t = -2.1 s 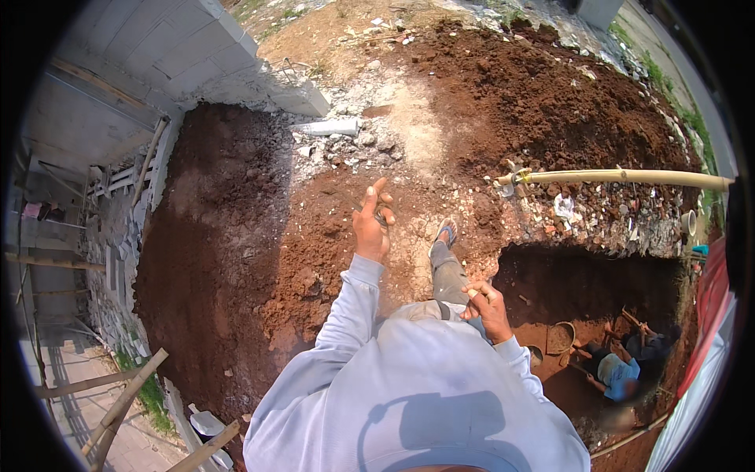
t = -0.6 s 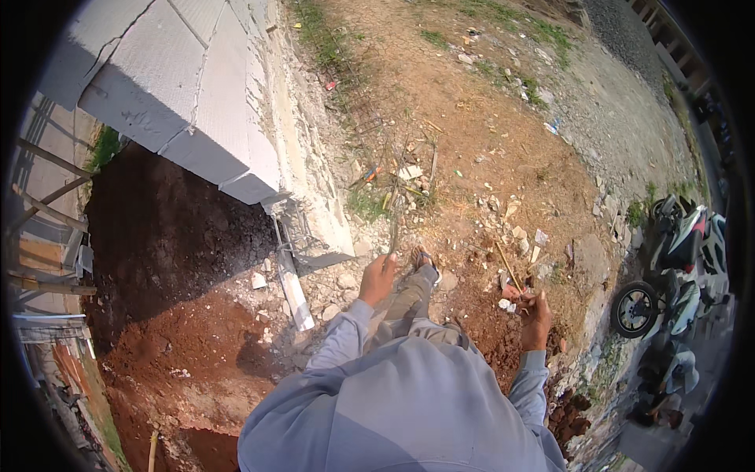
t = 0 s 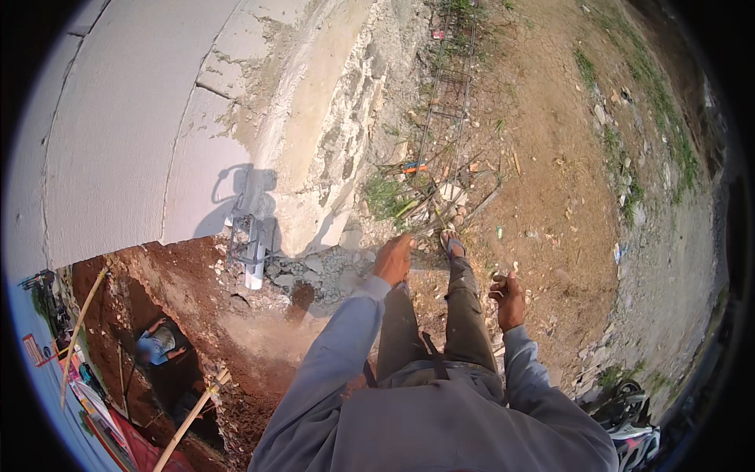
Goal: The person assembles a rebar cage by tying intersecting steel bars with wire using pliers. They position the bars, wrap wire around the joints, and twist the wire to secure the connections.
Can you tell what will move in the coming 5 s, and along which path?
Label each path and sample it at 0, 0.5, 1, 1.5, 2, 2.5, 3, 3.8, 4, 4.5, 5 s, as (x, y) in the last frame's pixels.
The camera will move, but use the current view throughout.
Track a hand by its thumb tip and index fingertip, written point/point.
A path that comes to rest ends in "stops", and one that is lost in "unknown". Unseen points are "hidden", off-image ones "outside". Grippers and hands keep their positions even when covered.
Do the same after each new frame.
cigarette: (495, 284) (489, 298) (480, 315) hidden hidden hidden hidden hidden hidden (375, 448) (377, 462)
left hand: (409, 244)/(409, 238) (421, 162)/(411, 147) (345, 329)/(355, 317) (236, 468)/(227, 447) outside/(217, 456) (226, 466)/(216, 454) (230, 465)/(225, 457) (234, 468)/(226, 465) outside outside outside
right hand: (515, 273)/(503, 282) (531, 224)/(520, 234) (466, 331)/(471, 326) (420, 368)/(430, 367) (366, 412)/(391, 402) (380, 417)/(398, 413) (403, 421)/(401, 419) (396, 416)/(398, 409) (385, 434)/(384, 426) (370, 459)/(376, 451) outside/(367, 465)

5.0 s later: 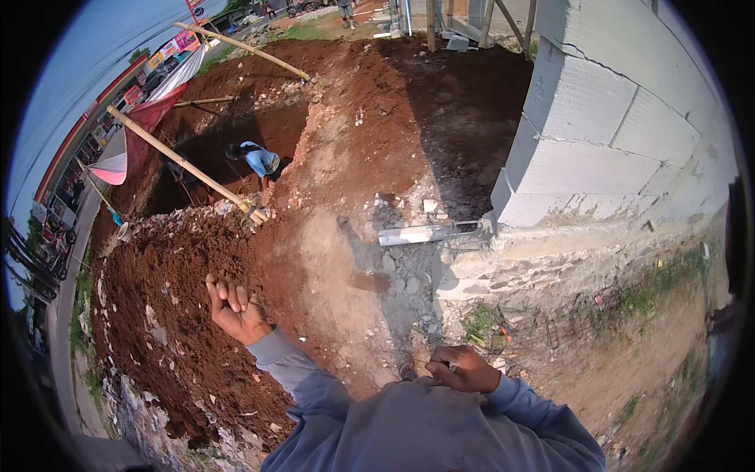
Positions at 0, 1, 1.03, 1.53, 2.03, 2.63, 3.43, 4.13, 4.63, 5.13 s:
hooked steel rebar rod: hidden hidden hidden hidden hidden hidden hidden hidden (507, 337) (522, 321)
cigarette: (451, 367) (432, 336) (431, 335) (427, 328) hidden hidden hidden hidden hidden hidden
left hand: (206, 285)/(208, 276) (380, 350)/(386, 346) (391, 346)/(396, 344) (419, 314)/(421, 315) (424, 308)/(426, 308) (425, 307)/(427, 305) (441, 303)/(444, 307) (422, 323)/(421, 328) (440, 318)/(438, 323) (448, 317)/(445, 321)
right hand: (429, 373)/(423, 366) (457, 278)/(442, 278) (465, 272)/(454, 272) (424, 326)/(423, 326) (434, 322)/(433, 320) (439, 325)/(442, 327) (446, 328)/(443, 339) (482, 337)/(486, 337) (501, 336)/(504, 338) (517, 317)/(515, 314)

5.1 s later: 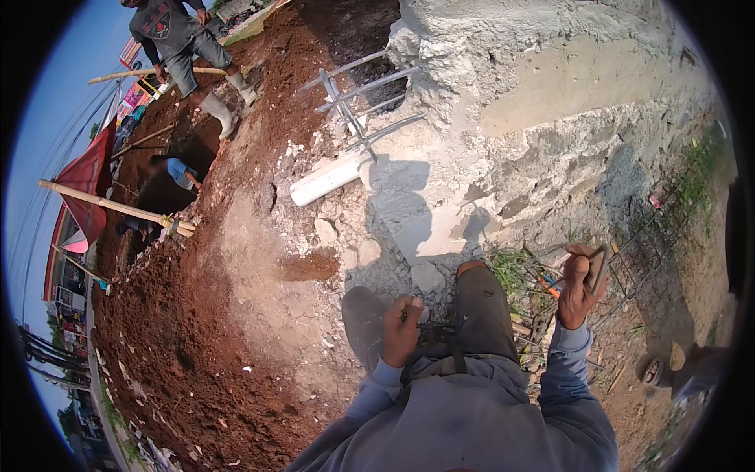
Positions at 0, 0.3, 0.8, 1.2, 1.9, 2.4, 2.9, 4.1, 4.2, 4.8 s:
hooked steel rebar rod: (596, 267) (537, 266) (323, 217) (294, 86) (320, 46) (320, 54) (329, 57) (313, 62) (307, 63) (300, 63)
cigarette: hidden (436, 310) hidden hidden (310, 113) (304, 113) hidden (303, 123) (300, 121) hidden
left hand: (419, 301)/(418, 310) (452, 309)/(452, 295) (389, 256)/(388, 255) (195, 14)/(230, 30) (333, 101)/(324, 101) (325, 101)/(330, 108) (315, 92)/(334, 108) (321, 107)/(321, 109) (325, 107)/(322, 109) (330, 108)/(334, 112)
right hand: (585, 260)/(572, 253) (627, 261)/(601, 257) (469, 280)/(477, 274) (307, 109)/(291, 85) outside/(277, 2) (303, 13)/(294, 26) (302, 19)/(299, 30) (272, 10)/(270, 22) (271, 24)/(272, 34) (278, 47)/(284, 45)

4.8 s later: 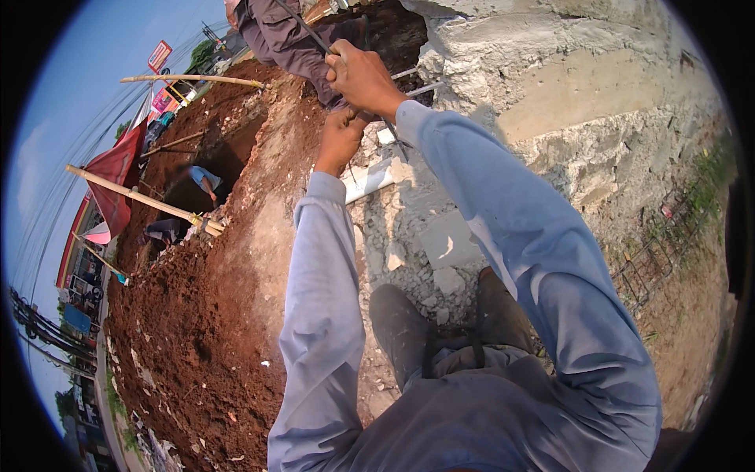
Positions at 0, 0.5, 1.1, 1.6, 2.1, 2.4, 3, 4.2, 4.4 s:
thin tie wire: hidden hidden hidden hidden hidden hidden hidden (429, 87) (409, 84)
left hand: (372, 113)/(375, 118) (368, 102)/(372, 114) (376, 109)/(376, 117) (369, 112)/(370, 121) (371, 108)/(373, 109) (373, 109)/(372, 112) (377, 101)/(373, 113) (378, 98)/(376, 105) (381, 97)/(369, 97)
right hand: (332, 58)/(336, 57) (331, 52)/(332, 57) (342, 52)/(340, 56) (336, 56)/(332, 65) (340, 54)/(337, 65) (340, 54)/(337, 67) (359, 62)/(361, 64) (455, 103)/(431, 88) (437, 90)/(417, 86)

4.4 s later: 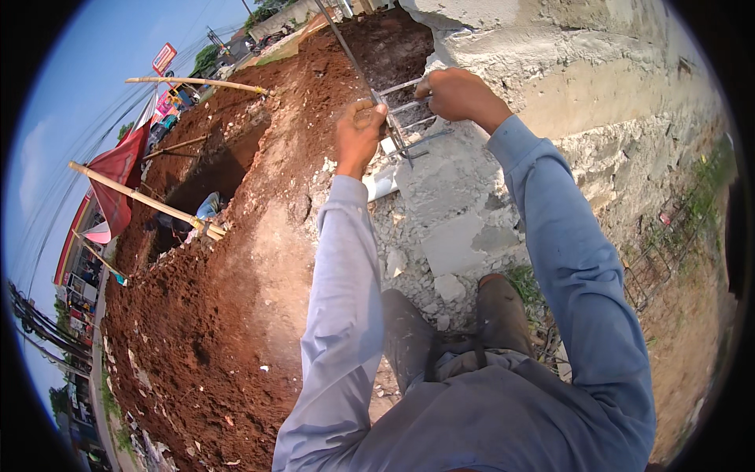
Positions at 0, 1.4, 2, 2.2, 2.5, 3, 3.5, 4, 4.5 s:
hooked steel rebar rod: (362, 77) (361, 75) (358, 75) (355, 73) (364, 77) (366, 82) (366, 77) (375, 95) (373, 90)
thin tie wire: (413, 94) (387, 103) (381, 99) (380, 93) hidden hidden hidden (401, 121) (395, 126)
left hand: (385, 107)/(373, 107) (381, 106)/(380, 118) (380, 103)/(380, 118) (377, 104)/(378, 120) (377, 106)/(381, 120) (370, 111)/(376, 116) (379, 118)/(385, 110) (382, 110)/(397, 117) (383, 110)/(396, 121)
right hand: (440, 100)/(420, 96) (397, 97)/(399, 92) (388, 103)/(393, 96) (390, 97)/(392, 88) (384, 138)/(395, 107) (387, 127)/(392, 116) (384, 128)/(389, 117) (414, 118)/(422, 122) (403, 125)/(413, 130)

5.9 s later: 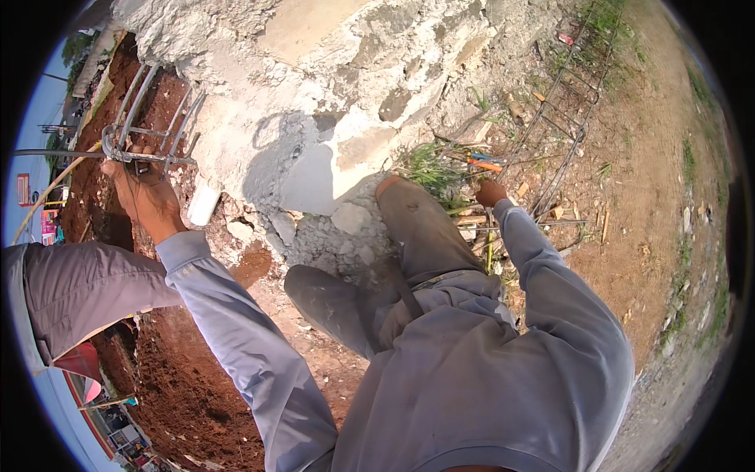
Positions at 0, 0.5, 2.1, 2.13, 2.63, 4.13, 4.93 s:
hooked steel rebar rod: (94, 155) (85, 164) (99, 140) (97, 140) (102, 138) (108, 107) (117, 90)
pliers with blue and orange handles: (480, 160) (482, 158) (531, 196) (534, 192) (508, 178) (203, 194) (197, 147)
left hand: (105, 166)/(125, 145) (104, 181)/(122, 158) (115, 151)/(134, 137) (114, 150)/(133, 137) (117, 149)/(136, 134) (130, 128)/(161, 116) (137, 116)/(161, 100)
right hand: (481, 190)/(482, 180) (484, 166)/(484, 158) (545, 184)/(560, 175) (545, 187)/(560, 178) (520, 216)/(521, 212) (265, 180)/(243, 174) (220, 144)/(195, 115)

